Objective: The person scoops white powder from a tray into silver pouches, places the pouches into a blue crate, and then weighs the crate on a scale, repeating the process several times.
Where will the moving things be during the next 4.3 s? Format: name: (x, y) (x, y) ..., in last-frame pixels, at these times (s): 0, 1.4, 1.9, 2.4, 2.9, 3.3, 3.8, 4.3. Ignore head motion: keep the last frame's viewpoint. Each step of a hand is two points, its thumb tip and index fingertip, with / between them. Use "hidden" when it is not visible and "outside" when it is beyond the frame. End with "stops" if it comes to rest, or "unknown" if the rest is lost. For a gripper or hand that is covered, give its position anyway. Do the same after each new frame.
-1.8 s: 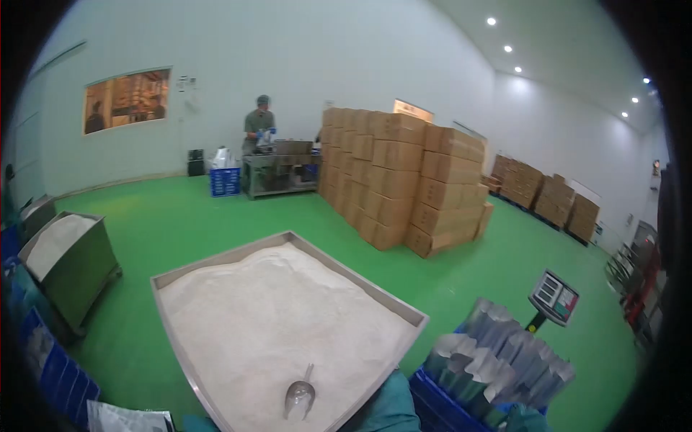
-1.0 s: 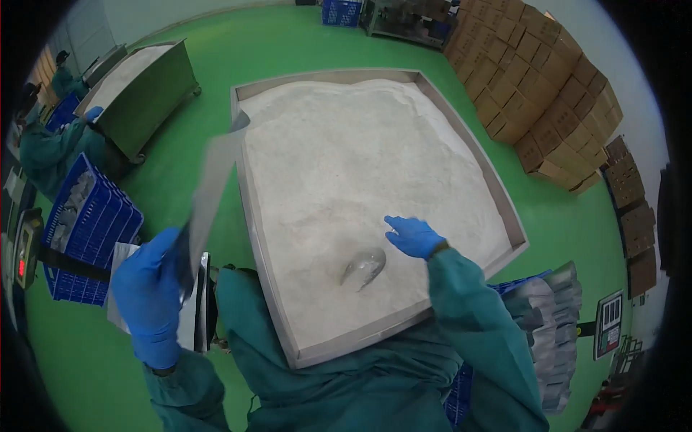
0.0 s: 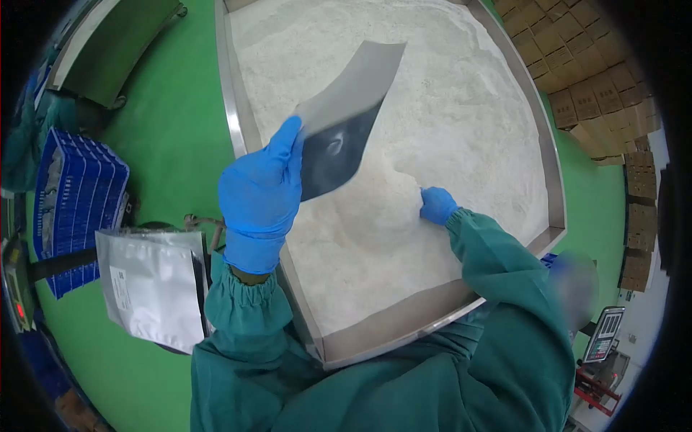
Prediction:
metal scoop: (398, 197) (444, 235) (502, 167) (406, 227) (442, 154) (409, 214) stops
silver foil pouch: (344, 124) (377, 183) (387, 191) (380, 180) (384, 195) (389, 185) (508, 368) outside
left hand: (292, 151)/(298, 118) (352, 144)/(348, 147) (373, 160)/(367, 162) (361, 150)/(350, 153) (367, 164)/(359, 172) (361, 213)/(351, 208) (444, 401)/(412, 389) (584, 403)/(563, 400)
right hand: (422, 205)/(423, 200) (484, 238)/(480, 231) (552, 190)/(552, 186) (437, 230)/(438, 228) (486, 170)/(497, 167) (420, 160)/(430, 172) (565, 302)/(550, 320) (580, 402)/(588, 374)

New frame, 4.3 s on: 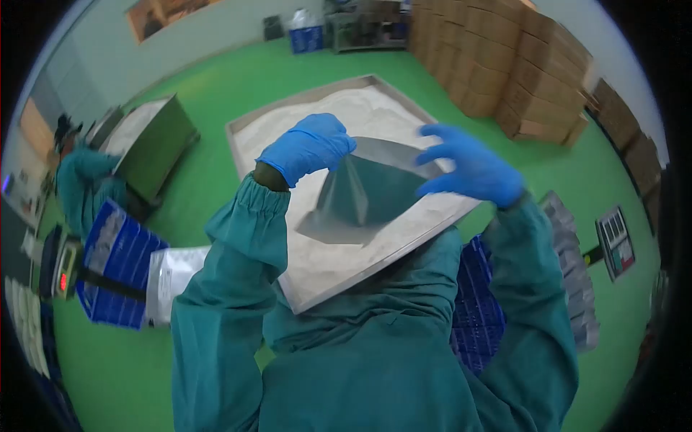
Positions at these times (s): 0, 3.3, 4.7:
metal scoop: (359, 224) (359, 224) (374, 204)
silver foil pouch: (173, 283) (188, 279) (298, 162)
left hand: (351, 146)/(338, 155) (211, 300)/(206, 296) (309, 187)/(300, 178)
right hand: (416, 172)/(422, 166) (472, 203)/(472, 195) (388, 190)/(387, 188)

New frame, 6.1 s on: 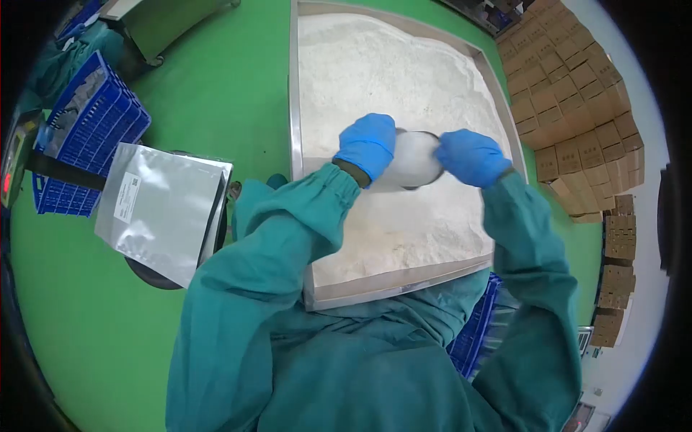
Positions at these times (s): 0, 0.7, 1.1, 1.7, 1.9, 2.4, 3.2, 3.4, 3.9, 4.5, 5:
metal scoop: (415, 158) (388, 228) (414, 163) (395, 207) stops
silver foil pouch: (384, 175) (385, 162) (385, 186) (380, 155) (430, 152) (458, 268) outside outside (540, 304) (331, 98) (322, 102)
left hand: (390, 132)/(381, 135) (367, 128)/(361, 134) (378, 147)/(372, 154) (367, 164)/(345, 151) (421, 136)/(396, 137) (490, 288)/(453, 300) (588, 293)/(569, 293) (575, 287)/(559, 292) (505, 301)/(525, 298) (358, 192)/(388, 182) (322, 212)/(348, 176)
right hand: (444, 154)/(449, 153) (414, 215)/(416, 215) (445, 153)/(450, 155) (445, 139)/(450, 158) (521, 171)/(519, 195) (556, 292)/(537, 294) unknown

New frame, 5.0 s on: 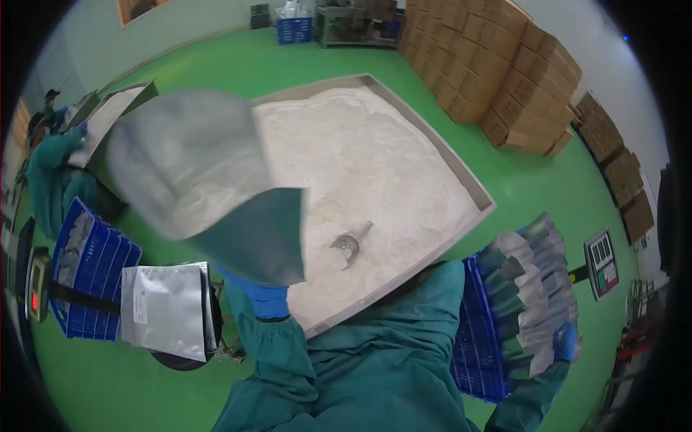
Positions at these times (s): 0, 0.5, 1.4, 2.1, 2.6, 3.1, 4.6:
silver foil pouch: (222, 194) (331, 183) (596, 377) (536, 390) stops
left hand: (231, 259)/(244, 233) (256, 253)/(270, 226) (484, 260)/(487, 273) (484, 243)/(483, 249) (485, 240)/(474, 237) (476, 249)/(472, 239) (455, 254)/(452, 249)
right hand: (558, 329)/(562, 326) (449, 107)/(408, 88) unknown

